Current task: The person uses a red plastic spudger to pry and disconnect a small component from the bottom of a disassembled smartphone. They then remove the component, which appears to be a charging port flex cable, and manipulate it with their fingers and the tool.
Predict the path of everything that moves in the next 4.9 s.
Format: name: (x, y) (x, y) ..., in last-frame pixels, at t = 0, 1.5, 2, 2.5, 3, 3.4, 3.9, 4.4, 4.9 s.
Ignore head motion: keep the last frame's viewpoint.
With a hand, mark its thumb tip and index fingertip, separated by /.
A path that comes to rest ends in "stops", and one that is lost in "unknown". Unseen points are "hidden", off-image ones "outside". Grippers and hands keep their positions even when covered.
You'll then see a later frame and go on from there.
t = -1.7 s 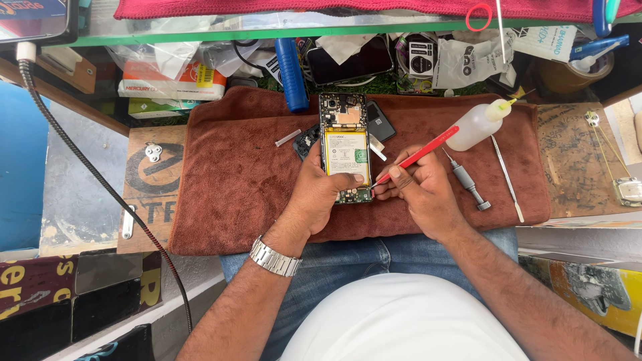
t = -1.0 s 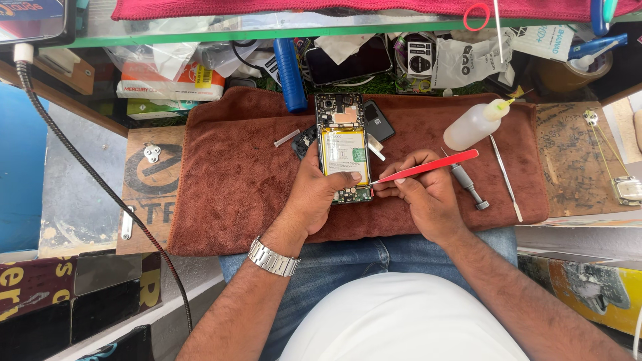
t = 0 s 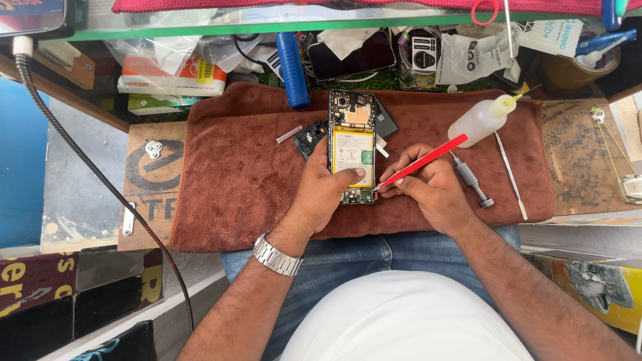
left hand: (362, 172)/(349, 135) (351, 163)/(342, 136) (349, 162)/(342, 136) (369, 179)/(347, 134) (370, 179)/(346, 131) (366, 177)/(347, 134) (366, 179)/(343, 131) (370, 185)/(350, 134) (369, 183)/(347, 130)
right hand: (397, 175)/(399, 169) (400, 176)/(398, 162) (410, 178)/(412, 167) (401, 177)/(400, 169) (401, 179)/(399, 172) stops

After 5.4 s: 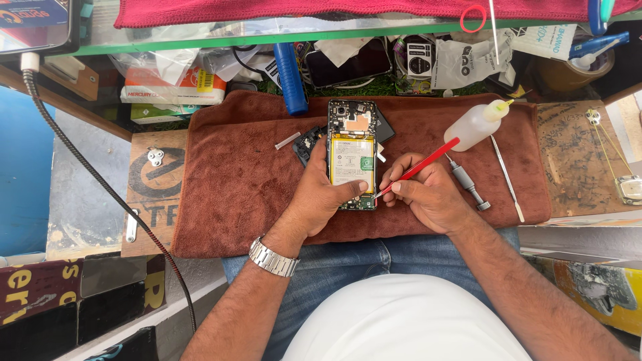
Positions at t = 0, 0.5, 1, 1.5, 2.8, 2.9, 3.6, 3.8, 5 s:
red tweezers: (418, 166) (456, 161) (493, 158) (375, 215) (383, 227) (383, 228) (386, 226) stops
small green charging port board: (365, 203) (393, 184) (411, 185) stops
left hand: (364, 185)/(341, 135) (351, 164)/(337, 131) (328, 170)/(333, 123) (337, 175)/(334, 125) (337, 172)/(335, 130) stops
right hand: (396, 184)/(395, 179) (430, 170)/(431, 164) (465, 169)/(454, 169) (361, 203)/(358, 181) (362, 211)/(366, 205) (360, 211)/(364, 205) (363, 211)/(363, 206) (363, 212)/(363, 206) (359, 212)/(366, 210)

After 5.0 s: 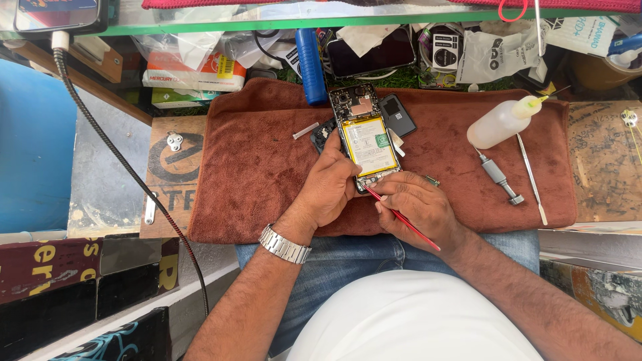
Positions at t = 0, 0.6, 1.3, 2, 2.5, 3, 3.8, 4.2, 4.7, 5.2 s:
opened smartphone with exposed battery: (364, 138) (363, 137) (366, 142) (365, 139) (369, 139) (374, 139) (364, 128) (364, 129) (368, 132) (386, 155)
red tweezers: (403, 220) (400, 219) (414, 217) (412, 220) (429, 201) (435, 204) (423, 182) (422, 181) (435, 193) (444, 208)
left hand: (358, 165)/(354, 123) (358, 167)/(352, 122) (361, 168)/(355, 125) (370, 183)/(355, 121) (373, 182)/(360, 121) (373, 185)/(356, 115) (375, 181)/(355, 124) (373, 181)/(354, 126) (376, 182)/(360, 127) (372, 195)/(377, 140)
right hand: (376, 206)/(383, 204) (375, 206)/(381, 204) (388, 204)/(396, 201) (387, 207)/(394, 205) (403, 179)/(405, 156) (404, 183)/(406, 154) (383, 178)/(390, 165) (381, 176)/(388, 162) (386, 185)/(389, 162) (404, 194)/(400, 169)

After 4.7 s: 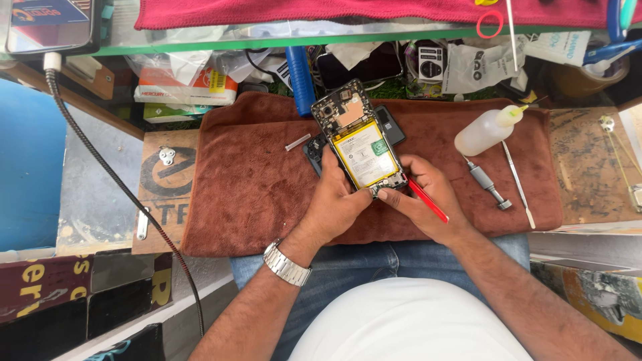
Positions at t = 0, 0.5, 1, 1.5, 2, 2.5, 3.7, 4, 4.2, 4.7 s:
opened smartphone with exposed battery: (359, 141) (377, 163) (403, 175) (415, 177) (385, 173) (251, 165) (268, 187) stops
red tweezers: (426, 200) (436, 214) (492, 195) (513, 196) (495, 203) (441, 218) (451, 203) (448, 203) stops
small green charging port board: hidden hidden hidden hidden hidden (415, 197) (405, 180) stops
left hand: (369, 190)/(351, 137) (365, 203)/(368, 149) (376, 186)/(393, 174) (403, 207)/(409, 180) (377, 188)/(373, 181) (269, 180)/(266, 182) (403, 193)/(412, 171) (402, 192)/(411, 173) stops
right hand: (379, 193)/(380, 171) (397, 201)/(391, 176) (439, 178)/(433, 177) (458, 182)/(448, 182) (452, 176)/(429, 164) (413, 209)/(418, 189) (410, 187)/(409, 172) (410, 187)/(410, 172) (409, 187)/(410, 172) (419, 185)/(415, 167)

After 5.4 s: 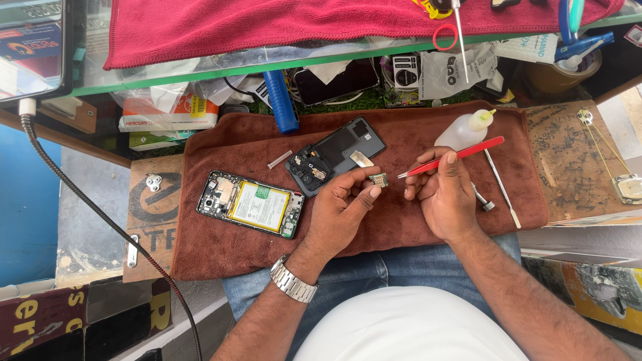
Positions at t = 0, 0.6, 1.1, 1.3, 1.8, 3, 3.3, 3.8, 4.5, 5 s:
red tweezers: (453, 157) (410, 183) (407, 167) stops
small green charging port board: (378, 180) (370, 179) (380, 186) (382, 189) (384, 195) (380, 184) (380, 188) (382, 189) stops
left hand: (378, 190)/(379, 172) (368, 184)/(374, 173) (381, 194)/(384, 182) (383, 196)/(385, 185) (382, 199)/(387, 190) (373, 184)/(378, 176) (376, 188)/(381, 178) (382, 197)/(386, 183) stops
right hand: (455, 156)/(423, 163) (413, 199)/(424, 182) (394, 187)/(384, 184) (392, 188)/(385, 185) (393, 191)/(392, 188) (391, 189)/(387, 187) (388, 194)/(385, 193) (387, 197)/(390, 200) stops

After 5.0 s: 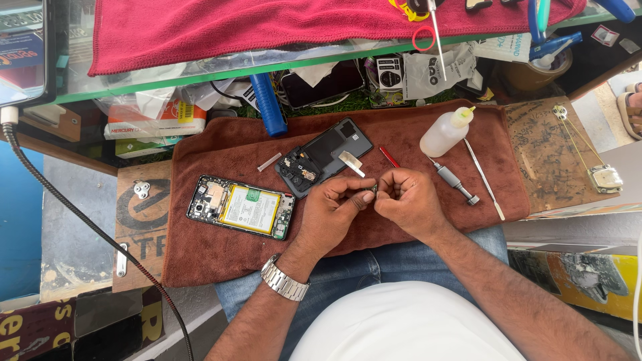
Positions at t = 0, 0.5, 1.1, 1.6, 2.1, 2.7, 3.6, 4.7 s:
red tweezers: (390, 158) (390, 158) (424, 166) (413, 175) (415, 178) (421, 176) (449, 174) (414, 212)
left hand: (371, 196)/(374, 185) (358, 183)/(356, 174) (364, 189)/(365, 180) (365, 193)/(365, 182) (366, 194)/(366, 183) (372, 199)/(375, 189) (365, 189)/(371, 176) (362, 191)/(357, 184)
right hand: (378, 198)/(381, 199) (397, 185)/(412, 160) (417, 174)/(424, 158) (400, 184)/(401, 172) (400, 187)/(400, 176) (391, 192)/(395, 184) (416, 181)/(420, 171) (394, 200)/(392, 191)

